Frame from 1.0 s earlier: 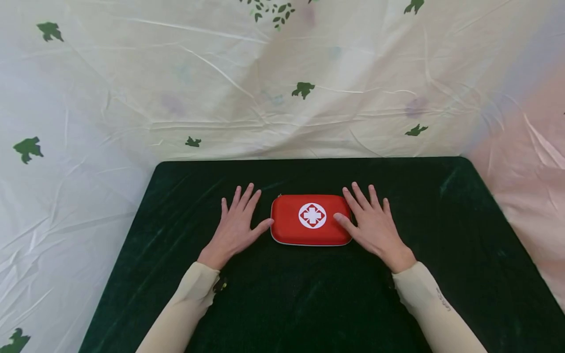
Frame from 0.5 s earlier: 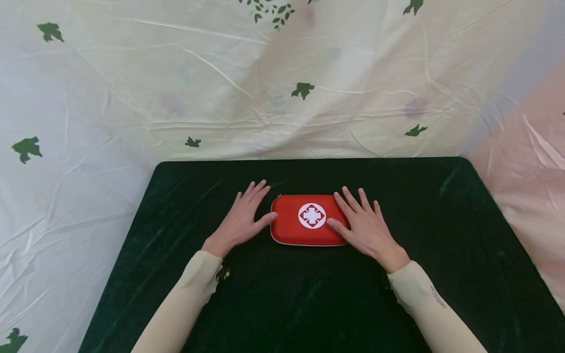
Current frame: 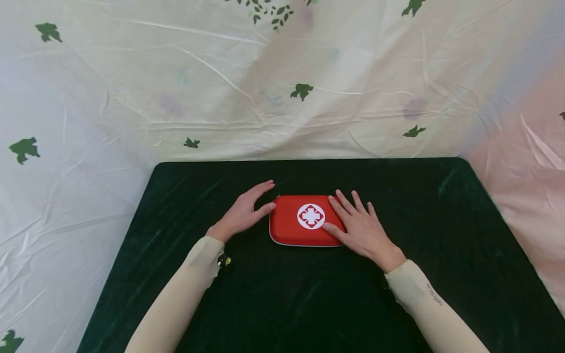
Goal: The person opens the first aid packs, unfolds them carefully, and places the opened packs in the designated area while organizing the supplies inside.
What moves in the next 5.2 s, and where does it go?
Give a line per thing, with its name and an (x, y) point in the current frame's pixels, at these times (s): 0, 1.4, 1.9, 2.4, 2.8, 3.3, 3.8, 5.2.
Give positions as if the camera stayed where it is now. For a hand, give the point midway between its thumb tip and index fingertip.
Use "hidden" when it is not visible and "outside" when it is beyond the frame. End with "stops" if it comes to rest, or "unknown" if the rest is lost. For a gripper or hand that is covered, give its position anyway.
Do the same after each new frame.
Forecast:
left hand: (275, 195) (280, 195) (279, 196) (276, 196) (276, 196) (274, 197) (270, 200) (263, 214)

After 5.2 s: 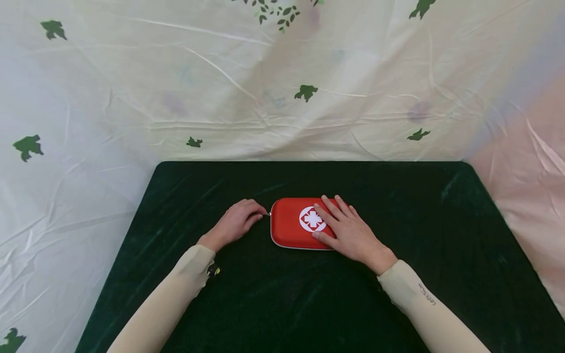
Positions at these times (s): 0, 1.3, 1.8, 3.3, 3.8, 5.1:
left hand: (265, 215) (264, 219) (264, 224) (265, 236) (267, 242) (273, 256)

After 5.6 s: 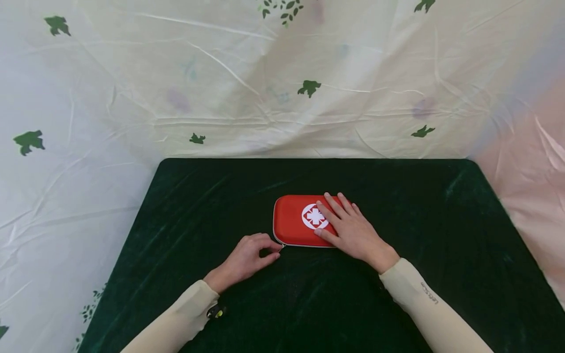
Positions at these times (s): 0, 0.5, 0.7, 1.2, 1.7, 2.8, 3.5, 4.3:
left hand: (282, 253) (286, 250) (286, 248) (282, 231) (284, 220) (292, 201) (289, 204) (289, 205)

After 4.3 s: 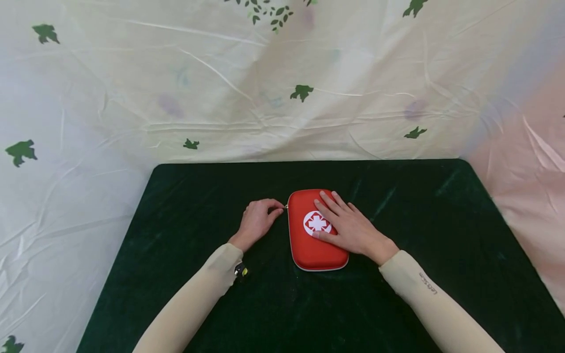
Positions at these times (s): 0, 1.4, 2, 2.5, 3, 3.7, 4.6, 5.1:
left hand: (284, 209) (284, 218) (283, 222) (283, 225) (284, 228) (284, 231) (285, 239) (285, 245)

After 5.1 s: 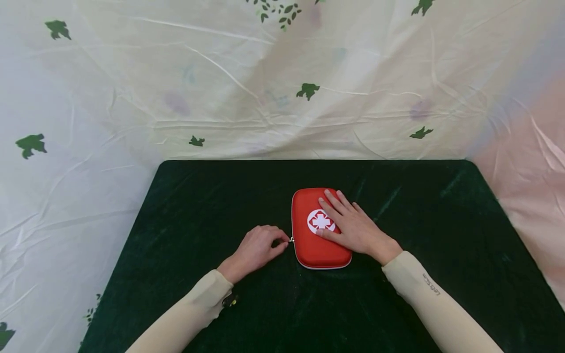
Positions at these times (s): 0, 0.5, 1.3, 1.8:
left hand: (289, 243) (290, 247) (289, 260) (288, 262)

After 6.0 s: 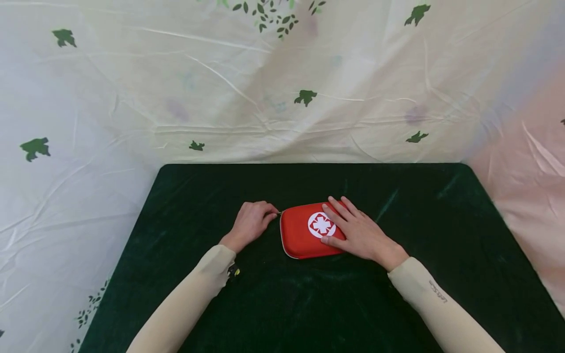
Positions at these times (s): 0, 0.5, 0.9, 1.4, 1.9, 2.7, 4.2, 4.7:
left hand: (278, 215) (276, 219) (275, 223) (274, 226) (274, 230) (275, 237) (278, 248) (278, 253)

